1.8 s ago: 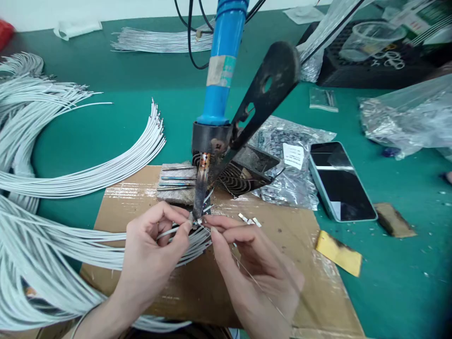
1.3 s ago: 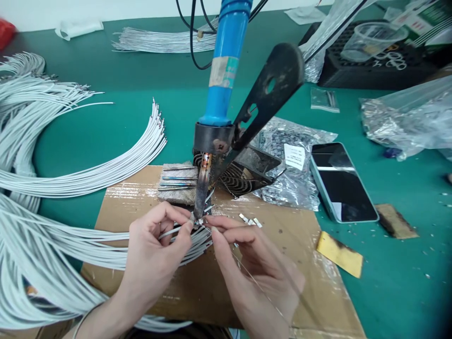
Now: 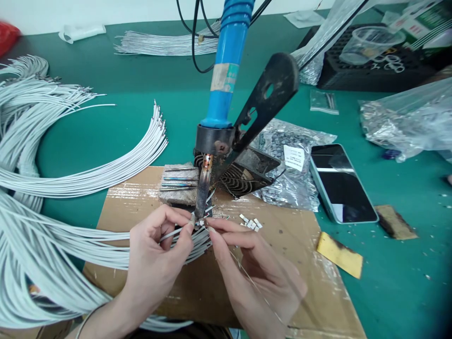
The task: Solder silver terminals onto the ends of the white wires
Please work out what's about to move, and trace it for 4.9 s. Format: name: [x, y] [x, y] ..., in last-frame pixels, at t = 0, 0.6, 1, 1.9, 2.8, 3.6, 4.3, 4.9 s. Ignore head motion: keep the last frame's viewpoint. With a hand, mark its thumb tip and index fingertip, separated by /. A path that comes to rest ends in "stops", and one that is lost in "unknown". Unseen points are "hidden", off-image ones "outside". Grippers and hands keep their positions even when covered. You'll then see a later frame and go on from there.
thin solder wire: [256, 287] [252, 283] [302, 277] [303, 299] [248, 300] [251, 304] [255, 314] [258, 314]
white wire with silver terminal: [168, 236] [170, 237] [184, 290] [179, 259] hidden hidden hidden hidden
white wire: hidden hidden hidden [172, 313] [159, 278] [164, 279] [164, 281] [166, 286]
small silver terminal: hidden hidden hidden [249, 234] [195, 264] [198, 271] [198, 273] [200, 270]
left hand: [192, 226]/[189, 233] [195, 224]/[190, 232] [208, 276]/[206, 292] [190, 309]/[192, 330] [194, 258]/[186, 281] [199, 267]/[186, 280] [189, 263]/[189, 286] [193, 265]/[195, 283]
right hand: [214, 233]/[214, 245] [215, 234]/[215, 248] [282, 242]/[278, 244] [251, 235]/[251, 236] [197, 264]/[193, 264] [198, 268]/[192, 266] [199, 273]/[192, 269] [199, 266]/[195, 275]

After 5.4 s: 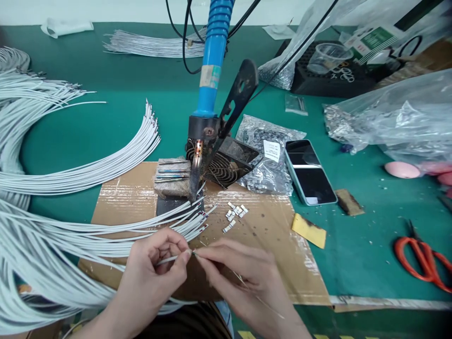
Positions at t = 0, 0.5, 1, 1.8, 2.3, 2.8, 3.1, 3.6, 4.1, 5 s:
thin solder wire: [253, 292] [251, 264] [244, 273] [245, 281] [250, 270] [250, 269] [251, 270] [239, 259] [231, 261] [230, 251]
white wire: [167, 260] [163, 255] [163, 255] [163, 256] [165, 255] [168, 253] [169, 253] [170, 245] [166, 233] [167, 225]
small silver terminal: [195, 252] [206, 246] [193, 248] [193, 247] [197, 247] [196, 248] [197, 248] [201, 240] [195, 222] [193, 212]
left hand: [192, 251]/[187, 258] [191, 246]/[183, 250] [191, 244]/[182, 251] [191, 249]/[183, 253] [194, 249]/[186, 256] [195, 248]/[188, 257] [195, 249]/[191, 259] [194, 240]/[190, 249] [187, 226]/[183, 232] [185, 219]/[183, 224]
right hand: [198, 255]/[182, 258] [206, 241]/[201, 239] [194, 251]/[190, 249] [199, 253]/[193, 250] [200, 243]/[198, 248] [198, 242]/[194, 245] [199, 243]/[195, 243] [226, 232]/[201, 223] [213, 233]/[213, 249] [210, 225]/[212, 239]

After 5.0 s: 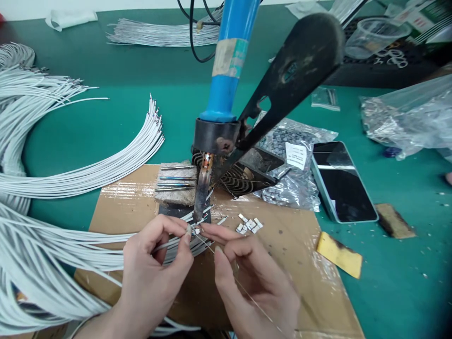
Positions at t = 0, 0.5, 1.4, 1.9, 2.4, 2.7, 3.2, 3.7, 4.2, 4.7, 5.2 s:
thin solder wire: [242, 287] [245, 276] [251, 280] [252, 282] [250, 280] [251, 280] [252, 282] [253, 282] [253, 283] stops
white wire: [167, 244] [167, 236] stops
left hand: [187, 237]/[185, 244] [188, 226]/[186, 235] stops
right hand: [217, 248]/[220, 269] [217, 238]/[221, 259] [220, 238]/[225, 258] [216, 237]/[224, 257] [215, 235]/[223, 256] [216, 236]/[222, 257] [216, 235]/[221, 253] [215, 234]/[220, 254] [212, 235]/[217, 252] stops

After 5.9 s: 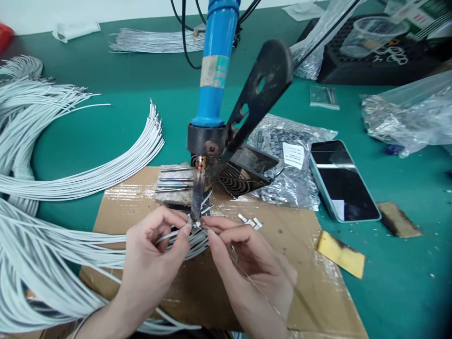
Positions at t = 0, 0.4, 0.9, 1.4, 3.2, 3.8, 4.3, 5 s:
thin solder wire: [250, 282] [249, 280] [249, 280] [247, 281] [297, 300] [273, 301] [263, 329] [275, 315]
white wire: [166, 236] [165, 236] [165, 237] [165, 239] [175, 278] [175, 278] hidden hidden
white wire: hidden hidden hidden hidden [183, 328] [160, 289] [164, 287] [163, 299]
small silver terminal: [198, 224] [197, 225] [197, 225] [195, 227] [208, 258] [208, 258] hidden hidden
small silver terminal: hidden hidden hidden hidden [243, 239] [220, 263] [199, 275] [218, 282]
left hand: [190, 223]/[188, 233] [190, 224]/[188, 234] [190, 224]/[189, 234] [187, 226]/[188, 238] outside/[158, 319] [199, 271]/[186, 283] [202, 275]/[193, 291] [201, 285]/[189, 301]
right hand: [210, 233]/[213, 249] [209, 233]/[212, 250] [208, 232]/[209, 245] [206, 234]/[208, 248] [247, 240]/[248, 238] [219, 258]/[219, 258] [203, 275]/[194, 270] [219, 272]/[212, 269]

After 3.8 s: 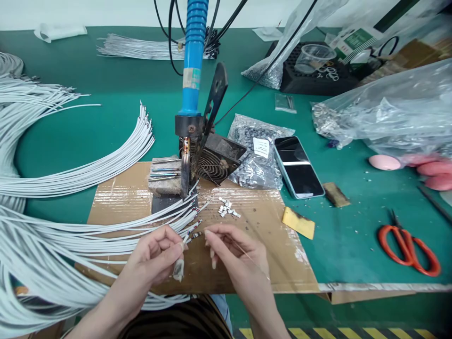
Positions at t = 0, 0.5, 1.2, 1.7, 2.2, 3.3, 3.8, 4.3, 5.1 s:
thin solder wire: [247, 255] [239, 271] [247, 260] [243, 281] [236, 265] [240, 274] [231, 272] [224, 292] [237, 286]
white wire: [157, 258] [160, 256] [160, 264] [164, 269] [159, 269] [163, 270] [162, 267] [161, 265] [161, 262]
small silver terminal: [207, 235] [190, 243] [205, 246] [196, 253] [190, 258] [195, 261] [192, 260] [188, 250] [192, 251]
left hand: [190, 238]/[179, 253] [192, 241]/[185, 259] [191, 248]/[182, 266] [190, 253]/[187, 271] [185, 251]/[184, 276] [186, 252]/[185, 272] [191, 247]/[186, 269] [186, 244]/[180, 268] [190, 243]/[185, 254]
right hand: [206, 230]/[206, 232] [193, 243]/[185, 240] [206, 238]/[200, 238] [195, 247]/[183, 249] [190, 254]/[186, 253] [190, 253]/[185, 249] [192, 249]/[184, 251] [194, 257]/[184, 250] [194, 255]/[185, 248]

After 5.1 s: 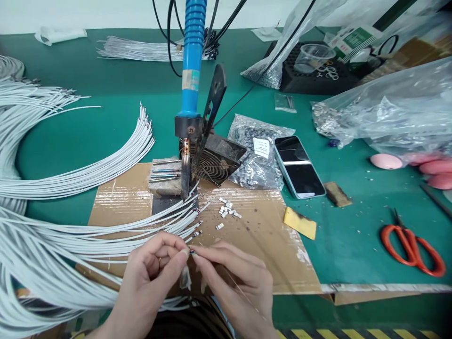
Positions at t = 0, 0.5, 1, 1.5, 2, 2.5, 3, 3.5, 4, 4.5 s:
thin solder wire: [239, 287] [242, 282] [241, 281] [230, 292] [242, 276] [244, 282] [259, 299] [266, 312] [293, 284] [239, 272]
small silver terminal: [193, 252] [194, 253] [195, 260] [192, 258] [194, 251] [193, 256] [195, 263] [195, 264] [195, 263] [194, 255]
left hand: [191, 245]/[186, 255] [192, 247]/[188, 255] [190, 251]/[189, 257] [193, 244]/[186, 257] [195, 249]/[184, 257] [197, 251]/[183, 263] [195, 250]/[183, 270] [198, 253]/[183, 272] [201, 253]/[185, 267] [194, 243]/[188, 252]
right hand: [195, 257]/[186, 249] [197, 255]/[189, 249] [194, 252]/[188, 250] [193, 254]/[185, 252] [197, 250]/[193, 249] [198, 252]/[188, 245] [200, 264]/[183, 252] [204, 265]/[182, 258] [225, 250]/[217, 246] [196, 251]/[189, 246]

